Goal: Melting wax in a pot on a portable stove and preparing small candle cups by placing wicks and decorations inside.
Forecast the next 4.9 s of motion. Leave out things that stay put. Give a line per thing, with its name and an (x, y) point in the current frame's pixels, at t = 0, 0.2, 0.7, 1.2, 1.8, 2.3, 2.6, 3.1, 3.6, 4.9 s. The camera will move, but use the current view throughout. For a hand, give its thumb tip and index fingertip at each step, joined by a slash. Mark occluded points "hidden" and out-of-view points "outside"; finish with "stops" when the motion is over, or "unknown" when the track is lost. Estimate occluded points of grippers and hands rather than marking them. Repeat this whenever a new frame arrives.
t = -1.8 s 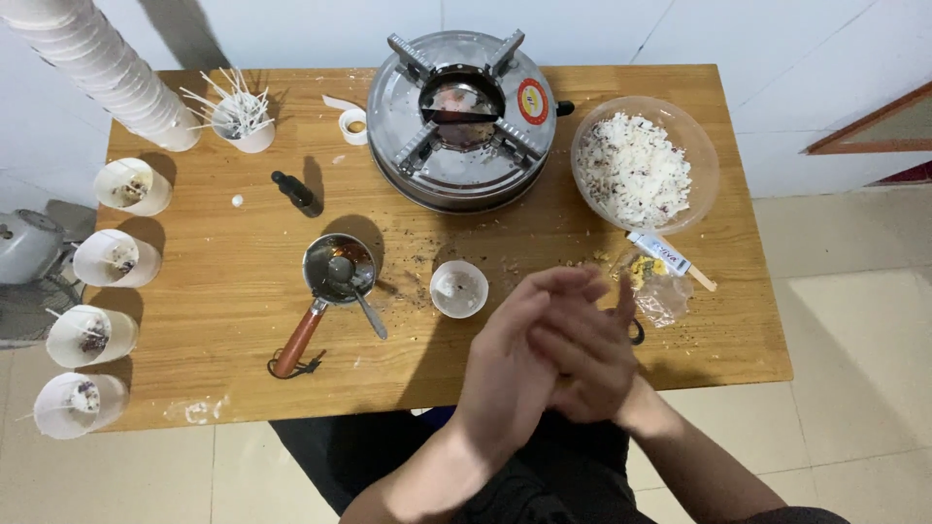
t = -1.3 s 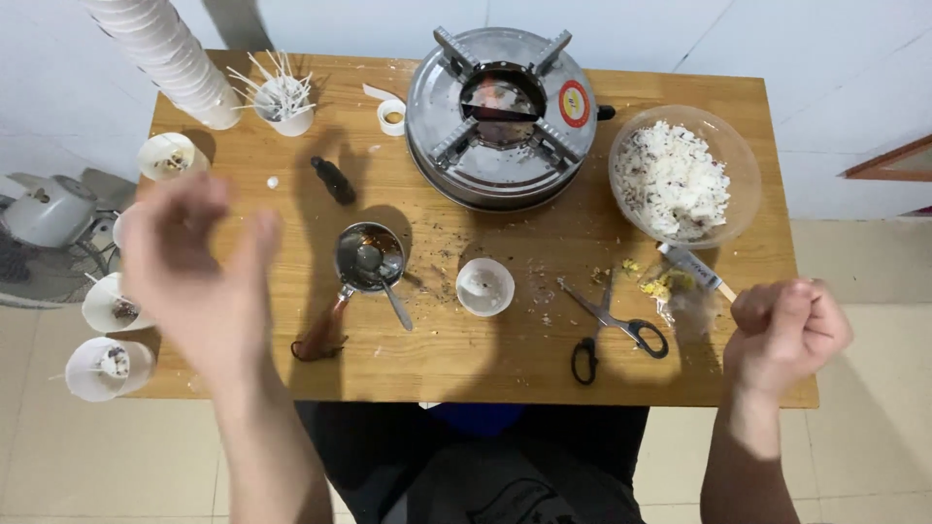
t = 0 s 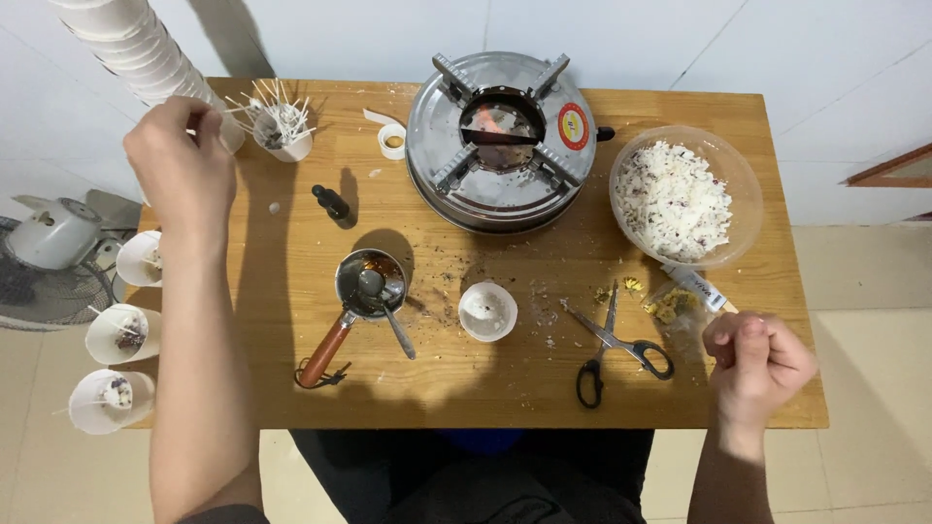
small steel pot with wooden handle: (364, 291) (364, 291) (364, 291) (364, 291) (364, 291) (364, 291) (364, 291) (364, 291) (364, 291) (440, 301)
metal spoon: (387, 311) (387, 311) (387, 311) (387, 311) (387, 311) (387, 311) (387, 311) (387, 311) (387, 311) (493, 332)
white candle wick: hidden hidden (522, 342) (477, 309) (479, 307) (480, 307) (479, 308) (479, 308) (485, 310) hidden
left hand: (207, 119)/(214, 117) (224, 141)/(235, 136) (517, 363)/(513, 392) (517, 360)/(480, 347) (510, 337)/(461, 299) (514, 339)/(467, 300) (514, 340)/(469, 301) (516, 340)/(467, 302) (366, 346)/(330, 318) (428, 364)/(421, 365)
right hand: (753, 322)/(725, 343) (737, 330)/(697, 327) (527, 346)/(527, 337) (487, 311)/(495, 309) (490, 316)/(484, 307) (495, 319)/(492, 310) (490, 320)/(490, 314) (497, 317)/(482, 304) (510, 322)/(512, 286) (538, 342)/(516, 343)

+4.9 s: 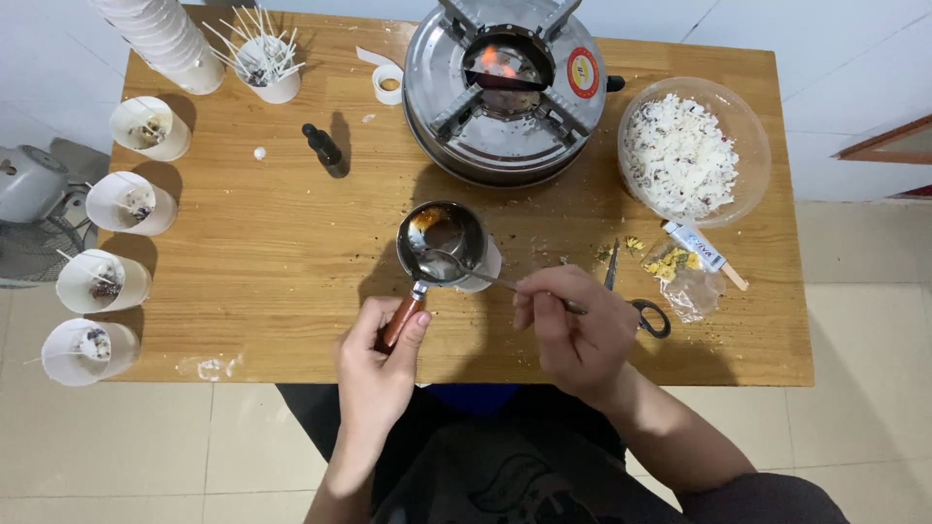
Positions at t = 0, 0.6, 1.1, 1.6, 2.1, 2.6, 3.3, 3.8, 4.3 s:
small steel pot with wooden handle: (437, 252) (445, 252) (448, 253) (454, 256) (457, 255) (455, 256) (446, 249) (443, 245) (452, 242)
metal spoon: (495, 281) (500, 274) (491, 270) (512, 263) (513, 263) (511, 263) (509, 253) stops
left hand: (425, 315)/(417, 317) (432, 316)/(422, 317) (434, 318)/(420, 317) (433, 320)/(421, 315) (437, 320)/(425, 315) (435, 321)/(423, 314) (427, 314)/(412, 311) (419, 309)/(409, 302) (425, 308)/(414, 296)
right hand: (545, 287)/(522, 288) (545, 279)/(519, 279) (527, 273)/(505, 276) (556, 255)/(535, 265) (551, 256)/(529, 265) (547, 259)/(526, 270) (556, 247)/(529, 256) (550, 257)/(517, 263) (557, 256)/(526, 267)

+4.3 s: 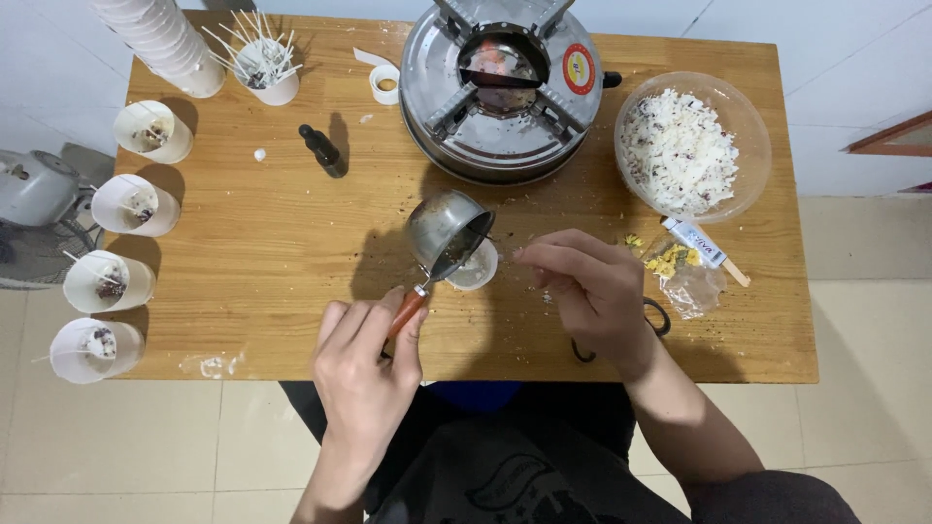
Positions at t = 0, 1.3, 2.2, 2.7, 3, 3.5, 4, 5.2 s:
small steel pot with wooden handle: (447, 240) (467, 234) (474, 235) (478, 235) (477, 239) (475, 240) (476, 244) (446, 239)
metal spoon: (502, 252) (532, 227) (541, 229) (546, 228) (545, 241) (543, 251) (544, 252) (573, 258)
left hand: (419, 307)/(408, 295) (428, 298)/(421, 286) (432, 298)/(428, 286) (436, 295)/(429, 284) (433, 297)/(429, 285) (428, 295)/(426, 286) (428, 298)/(428, 288) (430, 302)/(417, 293)
right hand: (550, 253)/(519, 265) (568, 224)/(552, 230) (578, 233)/(554, 232) (586, 234)/(559, 234) (593, 235)/(570, 241) (584, 243)/(563, 252) (589, 246)/(564, 255) (622, 245)/(601, 249)

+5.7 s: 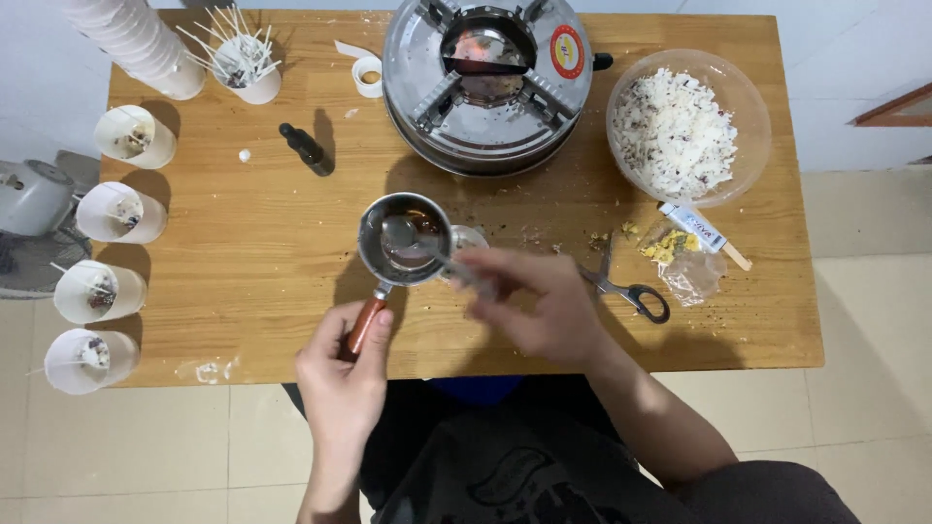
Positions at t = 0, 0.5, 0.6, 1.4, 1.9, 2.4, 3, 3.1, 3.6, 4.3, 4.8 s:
small steel pot with wooden handle: (402, 247) (329, 250) (321, 249) (316, 258) stops
metal spoon: (437, 258) (344, 261) stops
yellow dried flower: (599, 240) (599, 240) (599, 240) (580, 243) (521, 316) (515, 313) (508, 298) (509, 294) (511, 297) (444, 283) (435, 276)
left hand: (386, 315)/(384, 315) (323, 306)/(324, 313) (318, 305)/(316, 314) (380, 323)/(357, 314) (506, 321)/(521, 294) (499, 309)/(503, 307) (492, 297)/(503, 292) (500, 300)/(503, 285) (498, 301)/(501, 296) (432, 286)/(433, 289) (426, 279)/(426, 286)
right hand: (463, 308)/(457, 255) (649, 272)/(641, 262) (686, 252)/(689, 233) (587, 250)/(581, 242) (529, 312)/(519, 325) (512, 329)/(511, 306) (515, 304)/(507, 302) (517, 302)/(509, 299) (517, 301)/(517, 306) (588, 326)/(627, 268) (589, 328)/(585, 308)

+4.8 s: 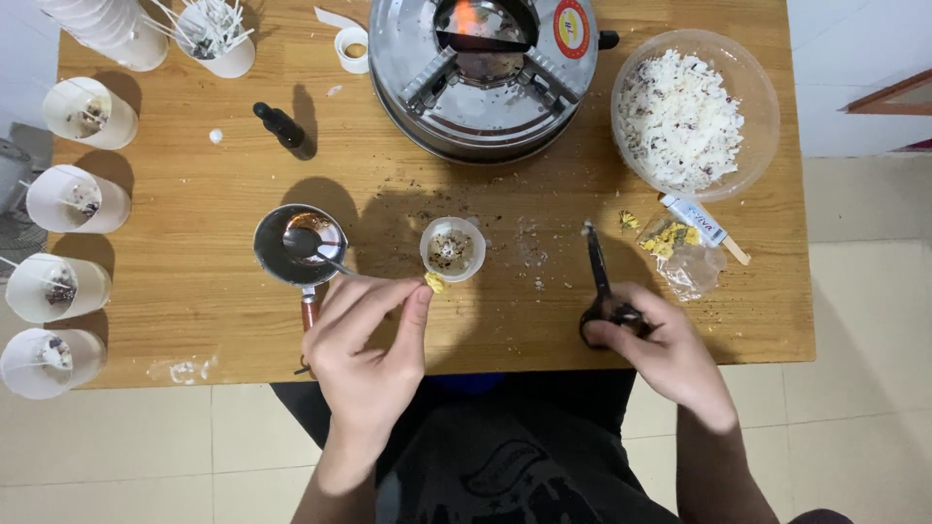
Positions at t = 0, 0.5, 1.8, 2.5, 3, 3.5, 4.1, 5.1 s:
black-handled scissors: (603, 291) (535, 293) (494, 272) stops
yellow dried flower: (434, 282) (459, 268) (439, 259) stops
left hand: (423, 284)/(423, 292) (450, 273)/(458, 278) (425, 265)/(435, 274) (425, 264)/(435, 272) stops
right hand: (589, 328)/(586, 306) (560, 305)/(503, 296) (479, 342)/(476, 290) (482, 347)/(476, 297) (483, 348)/(477, 294) (486, 351)/(478, 299) stops

